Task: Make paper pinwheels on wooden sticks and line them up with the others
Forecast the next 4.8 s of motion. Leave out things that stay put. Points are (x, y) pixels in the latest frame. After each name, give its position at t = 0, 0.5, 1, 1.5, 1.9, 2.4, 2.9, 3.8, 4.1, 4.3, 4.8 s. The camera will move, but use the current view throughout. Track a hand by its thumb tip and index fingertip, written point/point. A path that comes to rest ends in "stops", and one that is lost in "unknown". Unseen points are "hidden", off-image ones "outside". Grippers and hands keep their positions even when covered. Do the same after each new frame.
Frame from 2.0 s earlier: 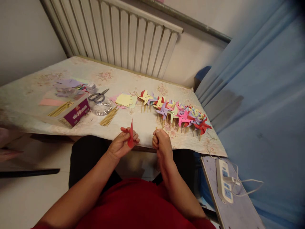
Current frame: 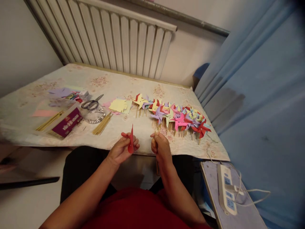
red paper pinwheel: (131, 141) (139, 137) (139, 138) (137, 141) (131, 143) (128, 146) stops
thin wooden stick: (156, 152) (162, 146) (162, 144) (162, 149) (159, 150) (157, 152) (156, 154) stops
left hand: (132, 139)/(128, 140) (138, 134)/(136, 137) (138, 135)/(136, 137) (137, 139)/(133, 140) (131, 141)/(130, 140) (127, 144)/(126, 142) (128, 144)/(125, 144) stops
right hand: (154, 135)/(152, 136) (159, 130)/(157, 133) (159, 129)/(157, 131) (160, 131)/(159, 134) (156, 132)/(154, 133) (155, 133)/(153, 136) (154, 134)/(152, 135) stops

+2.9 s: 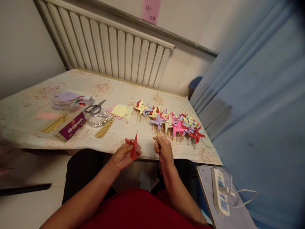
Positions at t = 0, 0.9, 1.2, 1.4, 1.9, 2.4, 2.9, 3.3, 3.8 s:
red paper pinwheel: (135, 147) (134, 147) (134, 147) (134, 147) (134, 148) (130, 148) (127, 148) stops
thin wooden stick: (159, 155) (158, 157) (158, 157) (158, 157) (158, 156) (152, 140) (148, 135) (149, 134) (149, 143)
left hand: (135, 145)/(132, 145) (134, 146)/(131, 146) (134, 146)/(131, 146) (134, 146)/(131, 147) (134, 146)/(131, 147) (130, 146)/(126, 147) (126, 146)/(124, 147) stops
right hand: (157, 138)/(155, 138) (157, 140)/(156, 139) (157, 141)/(156, 139) (157, 139)/(156, 140) (157, 140)/(156, 140) (153, 131)/(150, 131) (148, 131)/(145, 132) (150, 130)/(147, 132) (149, 132)/(148, 135)

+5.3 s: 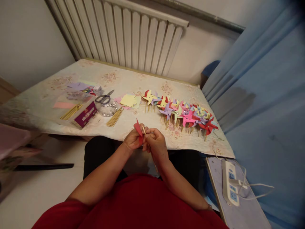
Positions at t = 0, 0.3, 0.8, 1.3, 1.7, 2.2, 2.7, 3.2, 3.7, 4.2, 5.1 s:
red paper pinwheel: (140, 130) (140, 131) (140, 131) (141, 131) (141, 131) (142, 131) (143, 132) (143, 127) (146, 126) stops
left hand: (144, 128)/(140, 131) (143, 128)/(140, 132) (144, 129)/(139, 132) (145, 132)/(140, 132) (145, 132)/(140, 132) (146, 132)/(140, 131) (145, 130)/(143, 129) (144, 126)/(142, 124) (141, 124)/(141, 128) (143, 128)/(141, 130) (146, 129)/(144, 130)
right hand: (145, 135)/(147, 133) (144, 135)/(146, 134) (144, 135)/(146, 134) (145, 135)/(146, 134) (145, 136)/(146, 134) (144, 136)/(146, 134) (144, 135)/(147, 134) (149, 141)/(148, 140) (152, 140)/(152, 140) stops

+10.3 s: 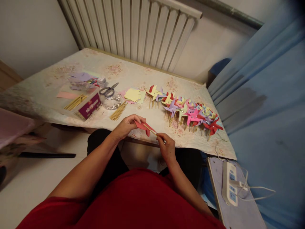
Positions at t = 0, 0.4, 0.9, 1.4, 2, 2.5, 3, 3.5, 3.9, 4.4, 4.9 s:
red paper pinwheel: (144, 126) (144, 126) (147, 127) (150, 122) (149, 124) (149, 123) (150, 123) (149, 124) (149, 124) (149, 123) (145, 120)
left hand: (143, 125)/(140, 124) (142, 125)/(138, 124) (141, 126)/(142, 121) (144, 129)/(145, 126) (147, 128)/(148, 121) (148, 128)/(148, 126) (147, 128)/(146, 128) (144, 127)/(145, 125) (144, 128)/(145, 125) (142, 131)/(140, 131) (136, 133)/(135, 131)
right hand: (158, 137)/(155, 135) (158, 137)/(154, 136) (158, 137)/(154, 136) (156, 138)/(155, 136) (155, 139)/(154, 137) (154, 139)/(154, 138) (154, 139)/(154, 137) (154, 139)/(154, 138) (154, 139)/(154, 138) (155, 136)/(155, 135) (154, 129)/(152, 127)

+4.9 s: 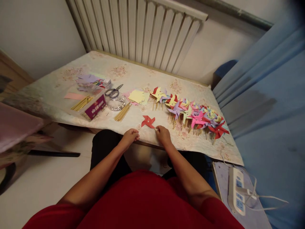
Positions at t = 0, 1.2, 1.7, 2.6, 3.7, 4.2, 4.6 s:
left hand: (140, 134)/(138, 133) (138, 122)/(138, 123) (141, 124)/(142, 120) (123, 118)/(124, 119) (115, 116)/(115, 118) stops
right hand: (157, 131)/(155, 129) (162, 133)/(160, 133) stops

